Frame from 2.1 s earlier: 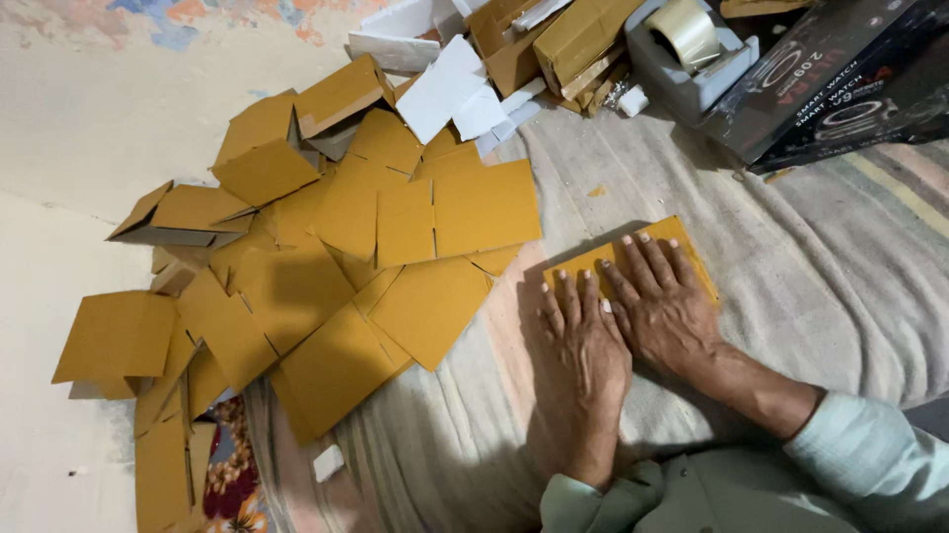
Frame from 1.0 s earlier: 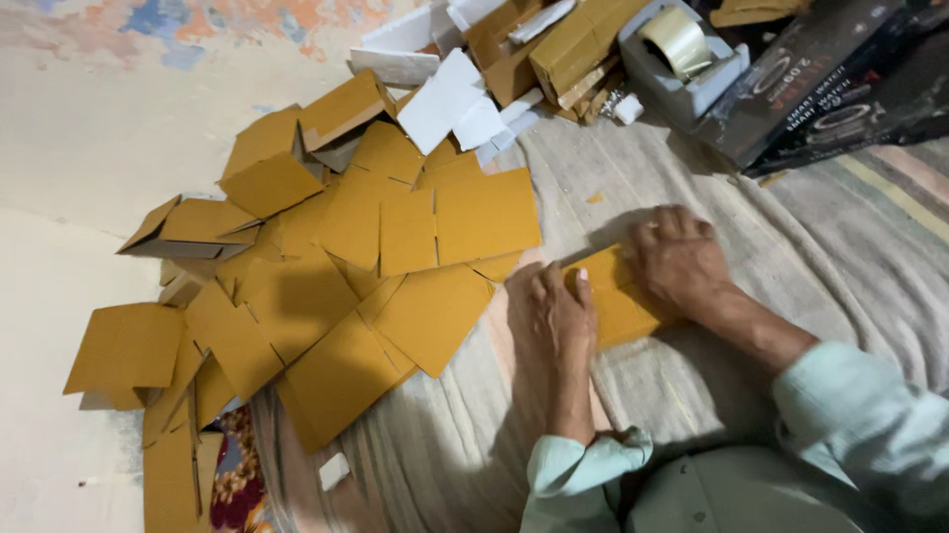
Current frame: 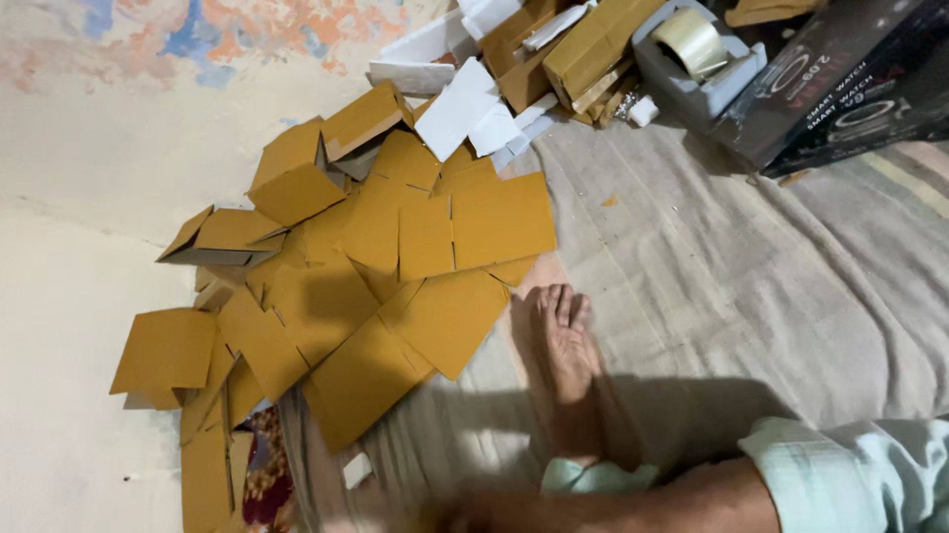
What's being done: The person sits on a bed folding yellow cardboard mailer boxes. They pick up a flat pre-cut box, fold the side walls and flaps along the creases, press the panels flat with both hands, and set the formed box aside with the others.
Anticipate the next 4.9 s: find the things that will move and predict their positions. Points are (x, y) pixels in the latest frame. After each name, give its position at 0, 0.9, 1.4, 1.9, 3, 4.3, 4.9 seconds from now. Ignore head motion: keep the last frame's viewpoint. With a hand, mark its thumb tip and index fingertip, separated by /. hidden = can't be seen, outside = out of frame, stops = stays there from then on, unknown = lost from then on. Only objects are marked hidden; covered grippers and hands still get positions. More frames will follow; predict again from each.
yellow cardboard box: (476, 227) (538, 228) (637, 300) (618, 287) (605, 269) (609, 274) (610, 264)
left hand: (538, 304)/(546, 283) (583, 246)/(593, 264) (500, 360)/(492, 337) (515, 337)/(538, 288) (600, 329)/(575, 290) (566, 286)/(550, 261) (587, 249)/(571, 233)
right hand: (494, 456)/(486, 377) (669, 292)/(665, 260) (727, 288)/(708, 281) (701, 251)/(673, 218) (650, 286)/(640, 268) (606, 260)/(612, 207) (591, 258)/(589, 212)

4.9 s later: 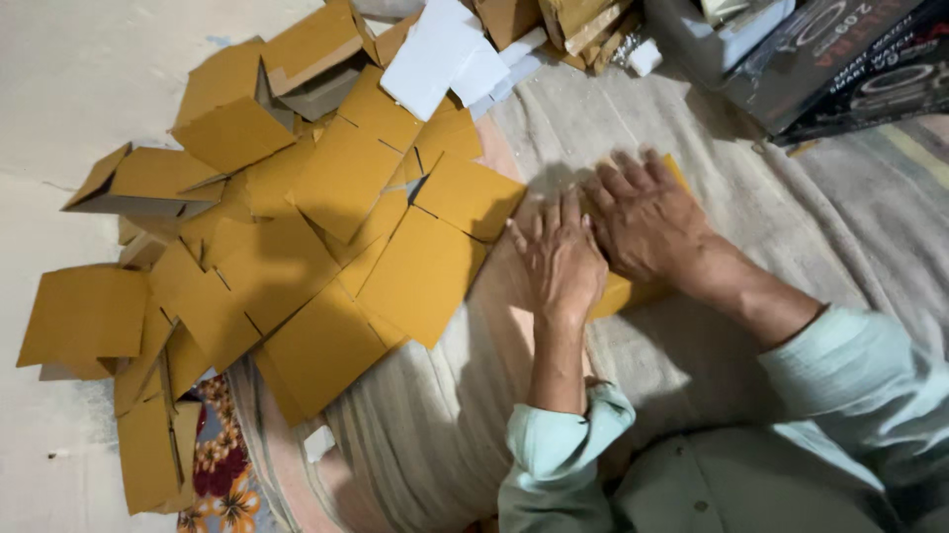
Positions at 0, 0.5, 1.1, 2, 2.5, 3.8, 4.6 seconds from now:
yellow cardboard box: (608, 237) (614, 243) (619, 249) (620, 243) (612, 249) (644, 252) (624, 256)
left hand: (585, 220)/(566, 199) (589, 216)/(578, 209) (572, 215)/(561, 218) (616, 320)/(567, 261) (537, 273)/(542, 233) (597, 199)/(575, 224) (626, 321)/(578, 252)
right hand: (590, 231)/(590, 177) (594, 218)/(601, 202) (622, 204)/(638, 188) (650, 302)/(630, 246) (631, 243)/(649, 206) (667, 162)/(640, 174) (677, 288)/(654, 224)

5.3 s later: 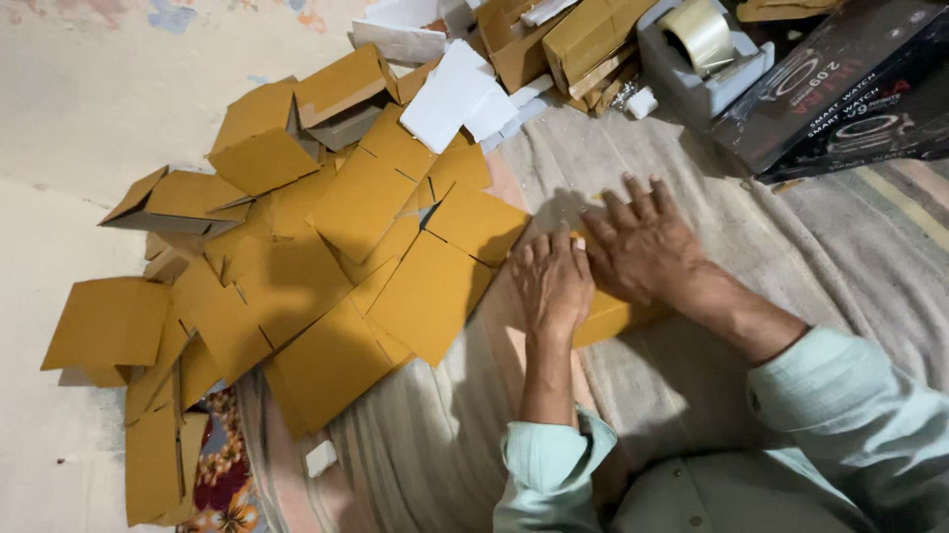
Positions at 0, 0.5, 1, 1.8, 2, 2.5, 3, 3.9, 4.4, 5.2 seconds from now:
left hand: (577, 247)/(560, 227) (565, 248)/(543, 223) (547, 249)/(521, 229) (571, 274)/(547, 239) (555, 286)/(524, 251) (572, 259)/(540, 229) (574, 252)/(543, 225) (582, 266)/(552, 240) (588, 271)/(564, 236) (580, 265)/(562, 250)
right hand: (593, 252)/(591, 206) (601, 234)/(598, 183) (624, 231)/(629, 184) (597, 275)/(592, 225) (622, 251)/(631, 194) (605, 256)/(616, 202) (588, 258)/(593, 211) (600, 266)/(602, 218) (605, 278)/(604, 228) (590, 272)/(599, 232)

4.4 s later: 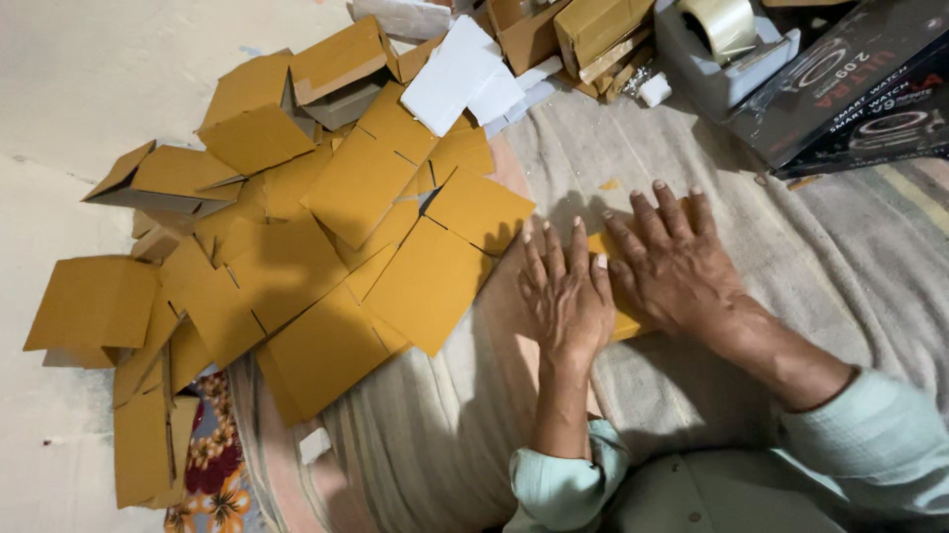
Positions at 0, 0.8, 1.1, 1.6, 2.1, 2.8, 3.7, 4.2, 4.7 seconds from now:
left hand: (599, 259)/(575, 221) (589, 252)/(571, 236) (563, 247)/(551, 248) (587, 261)/(579, 253) (597, 261)/(588, 253) (596, 255)/(583, 253) (581, 253)/(571, 260) (592, 254)/(580, 252) (593, 263)/(580, 247)
right hand: (616, 266)/(617, 214) (600, 259)/(611, 218) (625, 236)/(642, 224) (609, 256)/(625, 241) (611, 256)/(622, 241) (612, 262)/(626, 242) (625, 242)/(653, 229) (626, 254)/(639, 227) (612, 261)/(616, 229)

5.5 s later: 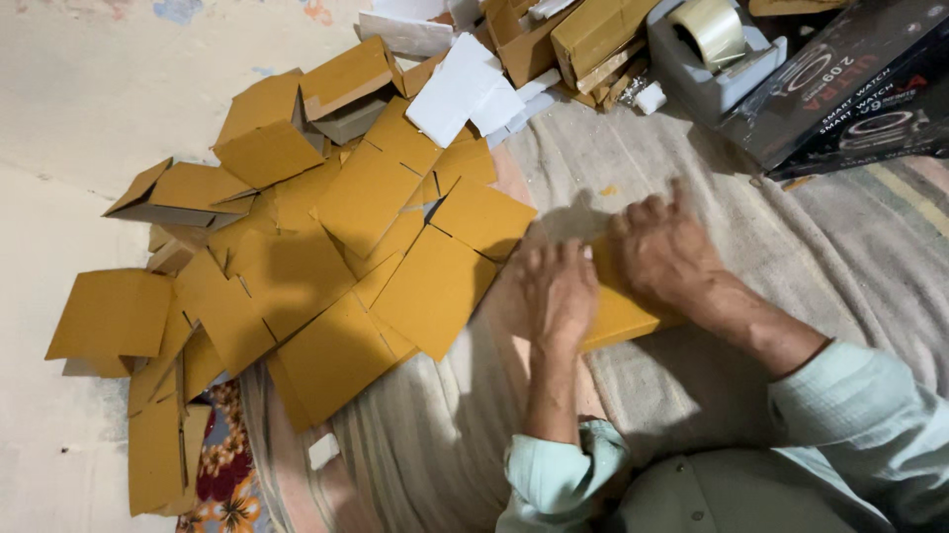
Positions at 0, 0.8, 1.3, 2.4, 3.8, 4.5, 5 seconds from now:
left hand: (581, 262)/(575, 249) (616, 295)/(580, 241) (603, 348)/(553, 265) (624, 330)/(560, 267) (584, 253)/(577, 247) (586, 248)/(577, 245) (642, 342)/(585, 258)
right hand: (625, 248)/(627, 227) (628, 285)/(631, 215) (680, 285)/(642, 214) (662, 320)/(655, 224) (596, 261)/(595, 230) (620, 249)/(627, 231) (605, 327)/(593, 232)

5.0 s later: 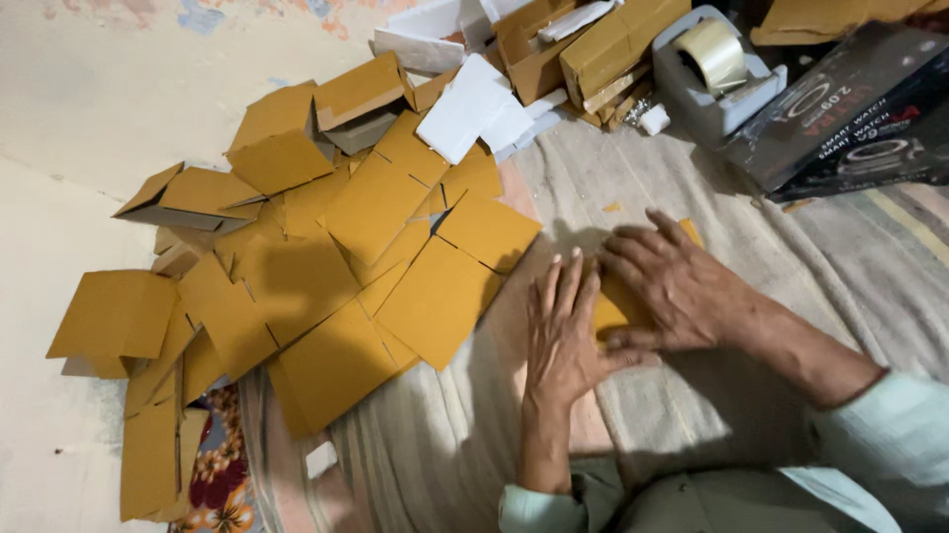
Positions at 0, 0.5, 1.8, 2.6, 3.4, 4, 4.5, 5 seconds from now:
left hand: (644, 349)/(590, 267) (609, 355)/(560, 277) (605, 304)/(572, 266) (602, 280)/(580, 249) (571, 267)/(546, 253) (599, 255)/(589, 246) (590, 255)/(581, 261) (591, 250)/(578, 263)
right hand: (609, 334)/(599, 242) (690, 315)/(656, 239) (632, 311)/(632, 242) (616, 282)/(620, 232) (641, 243)/(655, 202) (615, 266)/(610, 233) (616, 256)/(633, 241) (622, 251)/(644, 244)

